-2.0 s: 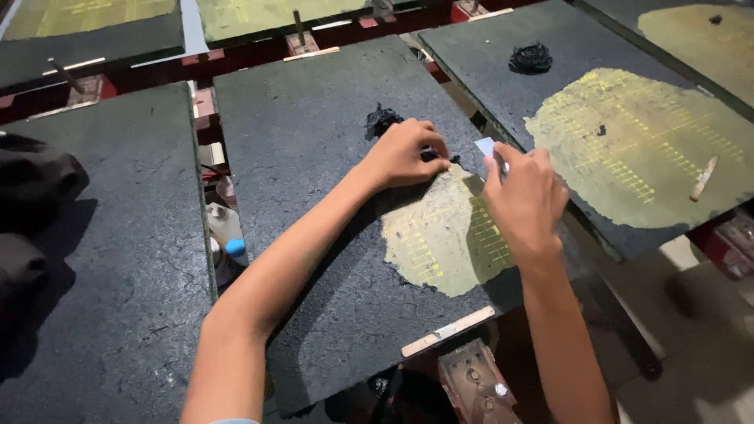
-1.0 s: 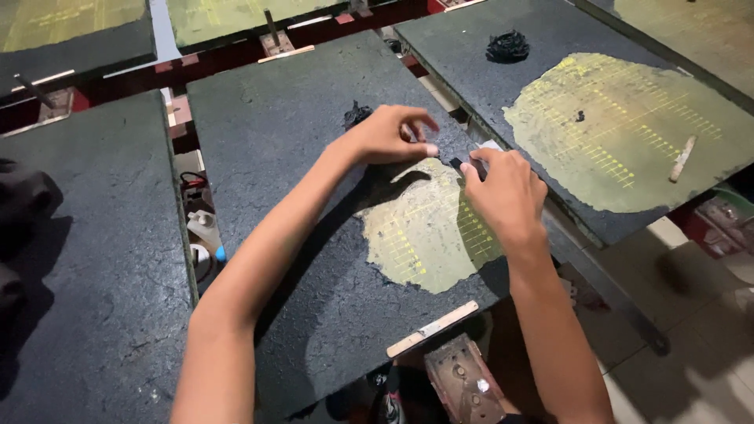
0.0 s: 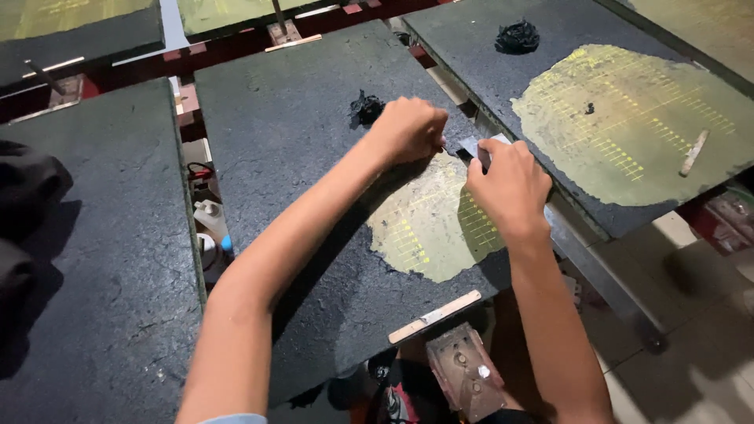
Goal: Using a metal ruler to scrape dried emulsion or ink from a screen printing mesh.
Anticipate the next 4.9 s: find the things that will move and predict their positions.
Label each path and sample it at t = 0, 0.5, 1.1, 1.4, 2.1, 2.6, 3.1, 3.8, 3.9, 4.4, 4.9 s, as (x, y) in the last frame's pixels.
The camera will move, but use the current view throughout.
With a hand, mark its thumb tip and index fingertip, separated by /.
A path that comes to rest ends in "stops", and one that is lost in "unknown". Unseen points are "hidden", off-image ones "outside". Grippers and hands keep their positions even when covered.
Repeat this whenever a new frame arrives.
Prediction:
long metal ruler: (561, 239) (565, 231) (562, 233) (559, 232) (540, 206) (543, 199) (560, 206) (529, 205) (532, 203) (529, 198) (553, 228)
left hand: (440, 144)/(432, 132) (446, 162)/(434, 132) (457, 145)/(430, 142) (447, 140)/(428, 141) (447, 131)/(429, 137) (446, 131)/(433, 136) (446, 132)/(434, 137) (447, 129)/(435, 134) (455, 128)/(415, 129) (445, 126)/(434, 133) (446, 91)/(420, 74)
right hand: (482, 164)/(482, 150) (478, 154)/(488, 149) (481, 158)/(492, 151) (474, 159)/(483, 152) (435, 171)/(430, 166) (438, 169)/(428, 167) (451, 168)/(443, 165) (436, 163)/(428, 158) (441, 159)/(440, 159) (435, 164)/(426, 159) (464, 175)/(464, 164)

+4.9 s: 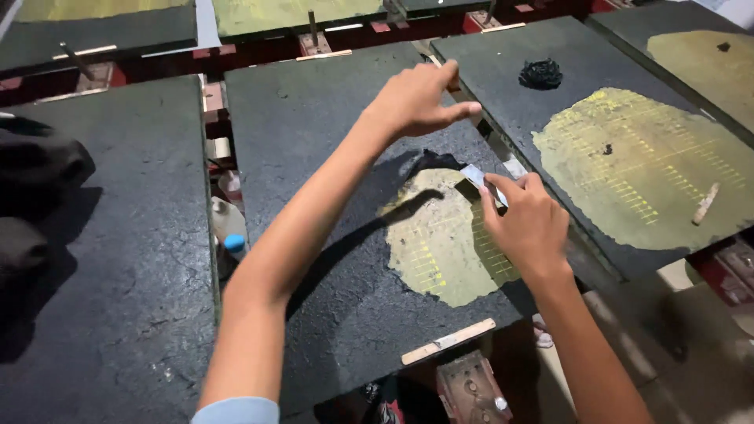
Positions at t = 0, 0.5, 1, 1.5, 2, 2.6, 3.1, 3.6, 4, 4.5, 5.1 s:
long metal ruler: (570, 257) (575, 256) (554, 202) (571, 225) (556, 216) (558, 219) (565, 231) (569, 224) (571, 216) (547, 194) (552, 211)
left hand: (480, 110)/(455, 90) (464, 156)/(430, 154) (453, 147)/(430, 152) (454, 144)/(427, 152) (454, 142)/(427, 151) (460, 142)/(435, 143) (460, 150)/(430, 149) (441, 152)/(406, 146) (428, 165)/(410, 168) (423, 154)/(397, 156) (423, 152)/(398, 156)
right hand: (487, 194)/(487, 184) (488, 191)/(490, 184) (451, 186)/(445, 177) (476, 176)/(468, 175) (460, 180)/(450, 174) (451, 189)/(448, 180) (465, 184)/(461, 179) (477, 178)/(481, 176) (477, 181)/(479, 174) (438, 183)/(438, 174) (434, 182)/(433, 177)

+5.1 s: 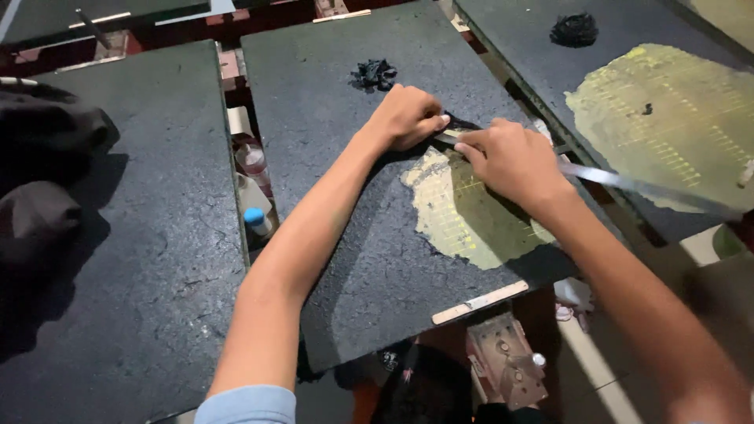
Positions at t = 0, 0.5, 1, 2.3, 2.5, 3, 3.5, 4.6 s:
long metal ruler: (586, 173) (582, 172) (600, 156) (552, 209) (548, 214) (547, 201) (547, 193) (538, 196)
right hand: (460, 148)/(457, 144) (466, 152)/(466, 143) (488, 146)/(484, 141) (447, 144)/(448, 148) (446, 146)/(443, 144) (444, 149)/(437, 146) (445, 151)/(438, 147) (437, 156)/(435, 152)

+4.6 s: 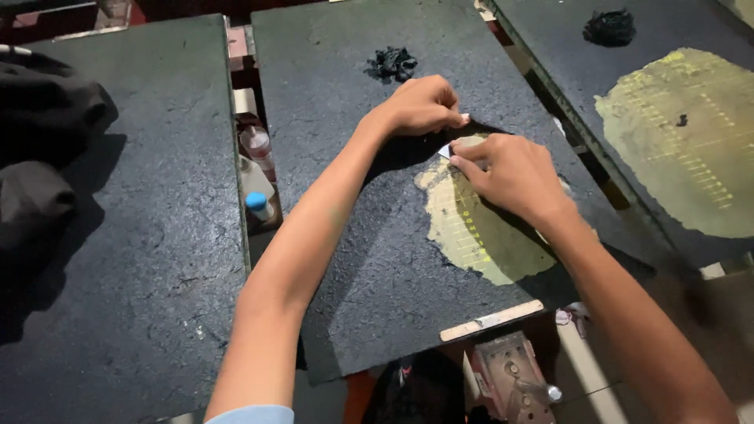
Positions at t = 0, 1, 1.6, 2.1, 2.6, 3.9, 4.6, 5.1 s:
long metal ruler: (563, 214) (587, 211) (584, 191) (626, 200) (624, 202) (646, 178) (657, 183) (653, 192)
left hand: (466, 121)/(439, 133) (464, 124)/(451, 132) (480, 87)/(445, 106) (441, 144)/(430, 141) (447, 139)/(434, 137) (448, 140)/(438, 138) (510, 141)/(484, 111) (501, 118)/(467, 117)
right hand: (457, 162)/(454, 156) (456, 154)/(455, 156) (474, 125)/(471, 111) (499, 126)/(517, 116) (494, 150)/(504, 117) (526, 146)/(534, 132) (524, 154)/(540, 154) (510, 144)/(523, 138)

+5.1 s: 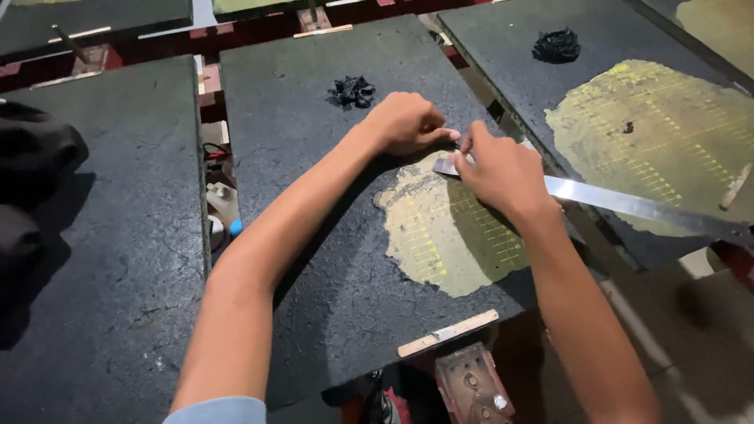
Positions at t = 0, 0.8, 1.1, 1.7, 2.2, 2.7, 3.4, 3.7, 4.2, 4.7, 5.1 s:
long metal ruler: (591, 197) (588, 178) (567, 183) (536, 160) (558, 166) (559, 192) (567, 182) (555, 190) (551, 180) (556, 197) (547, 194)
left hand: (452, 135)/(422, 137) (444, 124)/(423, 140) (445, 122)/(423, 138) (445, 122)/(424, 136) (453, 118)/(412, 132) (450, 127)/(410, 127) (444, 120)/(411, 131) (444, 120)/(409, 125) stops
right hand: (459, 160)/(470, 153) (460, 146)/(491, 114) (434, 164)/(455, 162) (420, 166)/(431, 164) (437, 168)/(451, 164) (446, 152)/(468, 158) (449, 152)/(470, 158) (438, 158)/(452, 168) (425, 161)/(443, 166) (433, 162)/(453, 163) (452, 152)/(470, 163)

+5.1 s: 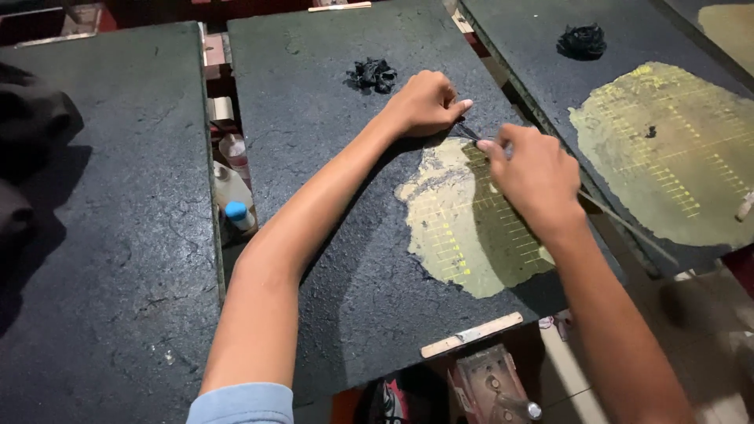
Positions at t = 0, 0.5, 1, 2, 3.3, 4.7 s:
long metal ruler: (581, 194) (585, 198) (606, 195) (575, 182) (593, 205) (561, 111)
left hand: (470, 105)/(432, 110) (471, 101)/(434, 112) (477, 100)/(431, 107) (457, 91)/(435, 111) (454, 86)/(431, 109) (439, 136)/(424, 133)
right hand: (483, 145)/(500, 157) (459, 146)/(479, 154) (489, 148)/(512, 163) (447, 154)/(464, 157) (488, 150)/(508, 167) (460, 130)/(460, 104)

